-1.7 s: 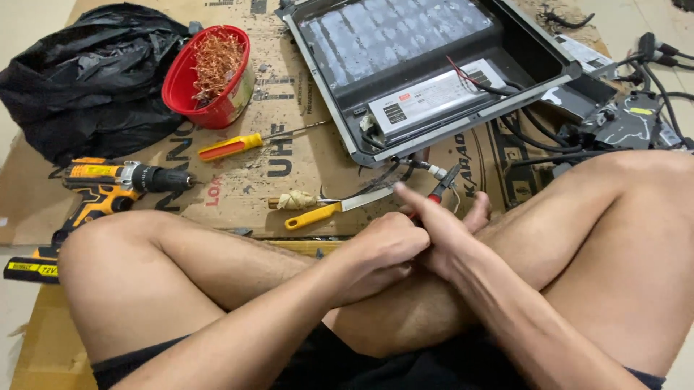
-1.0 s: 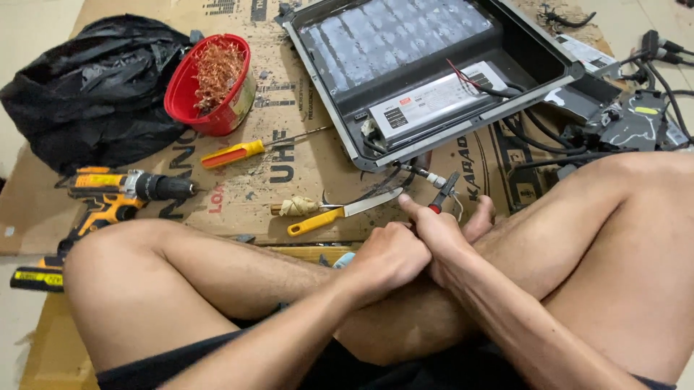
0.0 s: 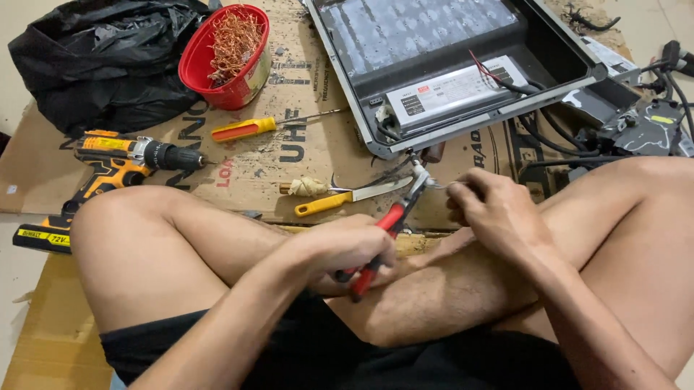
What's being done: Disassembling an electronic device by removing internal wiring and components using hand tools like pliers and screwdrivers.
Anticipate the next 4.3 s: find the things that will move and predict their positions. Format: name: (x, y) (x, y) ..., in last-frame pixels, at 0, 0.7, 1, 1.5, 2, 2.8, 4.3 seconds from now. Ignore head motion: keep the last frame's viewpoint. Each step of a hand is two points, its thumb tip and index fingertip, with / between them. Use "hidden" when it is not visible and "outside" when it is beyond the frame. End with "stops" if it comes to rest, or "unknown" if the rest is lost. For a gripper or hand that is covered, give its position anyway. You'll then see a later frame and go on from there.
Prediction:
red and black pliers: (395, 217) (368, 188) (374, 189) (358, 194) (340, 214) stops
black cable with stripped ends: (418, 168) (420, 175) (424, 168) (422, 171) (417, 169) (420, 182) (418, 183)
left hand: (388, 264)/(384, 261) (372, 231)/(372, 221) (379, 233)/(377, 217) (349, 227)/(353, 217) (435, 172)/(432, 193) (436, 205)/(427, 208) (422, 195)/(422, 206)
right hand: (455, 188)/(448, 196) (432, 192)/(440, 197) (443, 180)/(448, 180) (441, 187)/(444, 185) (432, 187)/(438, 192) (432, 166)/(448, 186) (418, 175)/(412, 198)

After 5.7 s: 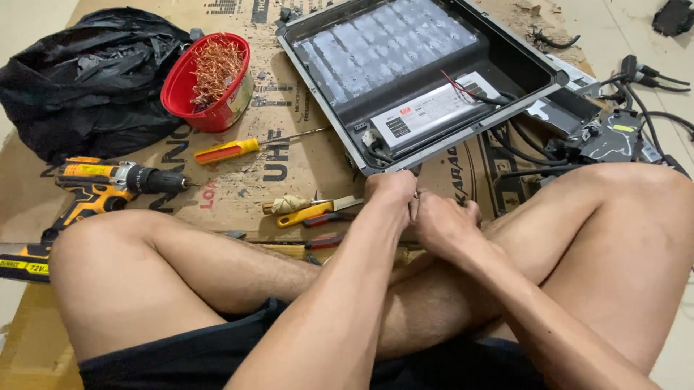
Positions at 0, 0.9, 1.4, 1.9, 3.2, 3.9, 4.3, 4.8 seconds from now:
gray floodlight housing: (414, 67) (405, 68) (430, 63) (418, 70) (403, 65) (392, 71) (407, 70) (410, 72)
black cable with stripped ends: (414, 199) (418, 193) (405, 187) (352, 173) (358, 170) (350, 186) (357, 179) (355, 185)
left hand: (406, 185)/(411, 188) (405, 167)/(406, 174) (406, 169)/(408, 164) (360, 188)/(364, 195) (363, 182)/(375, 188) (353, 188)/(364, 193) (325, 147)/(312, 149) (334, 155)/(312, 147)
right hand: (411, 205)/(417, 218) (429, 191)/(417, 203) (393, 281)/(397, 304) (413, 176)/(412, 182) (373, 151)/(370, 144) (353, 148)/(367, 163) (353, 153)/(361, 155) (350, 153)/(360, 159)

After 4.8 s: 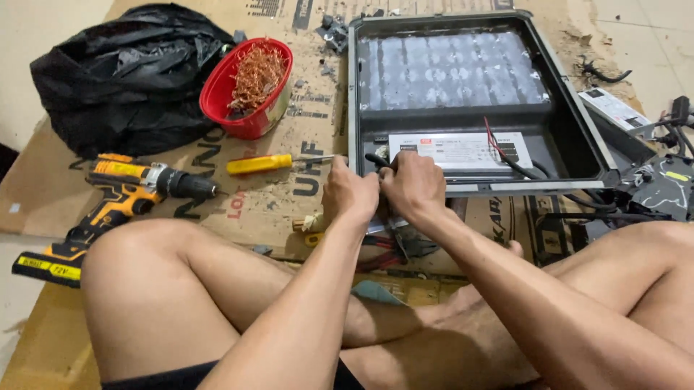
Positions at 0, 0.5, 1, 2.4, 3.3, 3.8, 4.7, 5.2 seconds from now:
gray floodlight housing: (464, 100) (464, 96) (465, 104) (454, 97) (453, 100) (454, 98) (455, 97) (443, 86)
yellow and red screwdriver: (282, 161) (282, 161) hidden (279, 154) (335, 211) (356, 208) (339, 174) (342, 186)
black cable with stripped ends: (386, 206) (387, 207) (409, 222) (415, 233) stops
left hand: (369, 175)/(346, 163) (368, 177)/(349, 162) (399, 189)/(397, 183) (283, 177)/(251, 176) (348, 203)/(331, 236) (348, 199)/(345, 231) (325, 188)/(317, 182) (340, 213)/(328, 207)
right hand: (385, 173)/(394, 179) (382, 169)/(394, 173) (416, 200)/(431, 201) (404, 205)/(431, 198) (408, 212)/(434, 201) (405, 214)/(433, 205) (403, 209)/(435, 199) (407, 212)/(438, 197)

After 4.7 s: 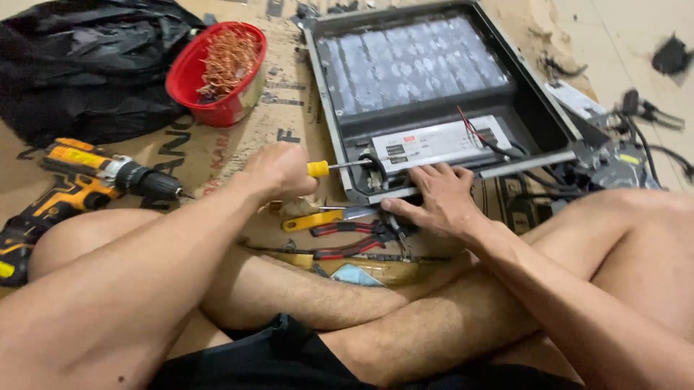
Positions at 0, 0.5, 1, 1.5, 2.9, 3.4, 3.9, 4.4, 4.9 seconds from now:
gray floodlight housing: (427, 93) (415, 83) (414, 88) (414, 88) (426, 98) (425, 106) stops
yellow and red screwdriver: (317, 169) (321, 181) (270, 188) (236, 196) stops
black cable with stripped ends: (394, 223) (394, 223) (393, 207) (393, 208) (384, 215) (387, 221) (392, 223) stops
left hand: (304, 184)/(296, 179) (319, 208)/(307, 203) (269, 202)/(260, 191) (347, 180)/(339, 168) (377, 202)/(375, 201) (386, 203)/(383, 214) (385, 204)/(386, 208) (384, 206)/(391, 218) (386, 202)/(386, 213)
right hand: (380, 202)/(410, 192) (385, 205)/(414, 190) (390, 220)/(409, 219) (391, 211)/(390, 223) (386, 209)/(391, 221) (384, 216)/(375, 227) (396, 216)/(388, 237) (399, 205)/(391, 227) (405, 207)/(396, 223)

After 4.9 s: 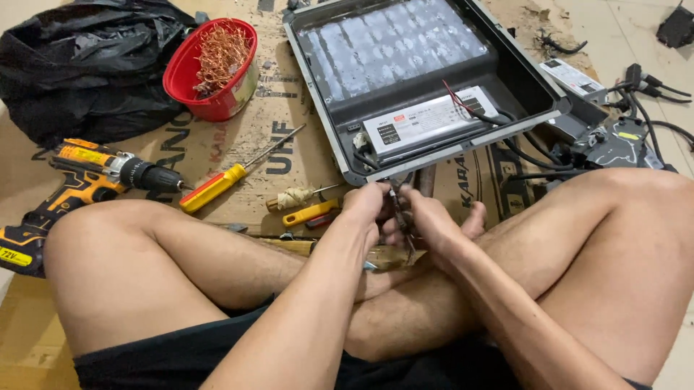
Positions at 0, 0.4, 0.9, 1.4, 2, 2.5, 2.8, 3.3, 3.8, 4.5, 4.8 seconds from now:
left hand: (388, 185)/(388, 196) (386, 188)/(389, 196) (387, 188)/(386, 194) (390, 190)/(385, 194) (388, 185)/(387, 191) (386, 179)/(385, 182) (387, 185)/(386, 191) (384, 185)/(391, 189) (408, 207)/(417, 213) (399, 201)/(403, 200) (398, 200)/(397, 198)
right hand: (405, 187)/(398, 206) (394, 193)/(387, 216) (393, 200)/(382, 216) (396, 197)/(388, 228) (400, 192)/(386, 214) (408, 221)/(405, 243) (406, 206)/(385, 224) (434, 229)/(440, 239) (410, 166)/(423, 150) (402, 178)/(409, 163) (399, 176)/(407, 162)

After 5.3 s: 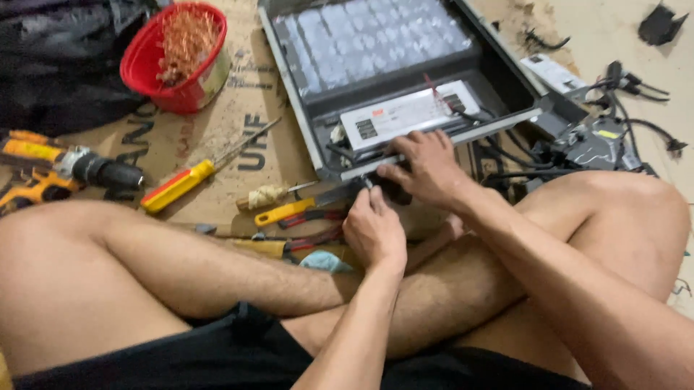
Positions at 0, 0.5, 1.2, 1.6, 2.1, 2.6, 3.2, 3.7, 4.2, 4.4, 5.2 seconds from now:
gray floodlight housing: (388, 69) (394, 67) (395, 66) (397, 61) (392, 61) (399, 57) (397, 56) (408, 63) (401, 59) (400, 63) (395, 66)
black cable with stripped ends: (368, 185) (363, 188) (358, 184) (360, 187) (351, 195) (360, 194) (370, 196) (374, 189) (363, 188) stops
left hand: (372, 191)/(380, 195) (369, 203)/(372, 200) (360, 192)/(368, 191) (314, 154)/(301, 149) (328, 163)/(306, 139) (346, 149)/(344, 146) (340, 148)/(341, 144) (349, 147)/(309, 149) (332, 159)/(313, 155) (333, 160)/(313, 157) (341, 165)/(322, 164)
right hand: (381, 171)/(388, 155) (379, 170)/(387, 156) (339, 157)/(362, 159) (351, 152)/(359, 156) (345, 154)/(354, 156) (357, 160)/(370, 167) (372, 167)/(380, 170) (378, 196)/(381, 207) (369, 186)/(356, 196) (366, 190)/(364, 196) (372, 187)/(374, 196)

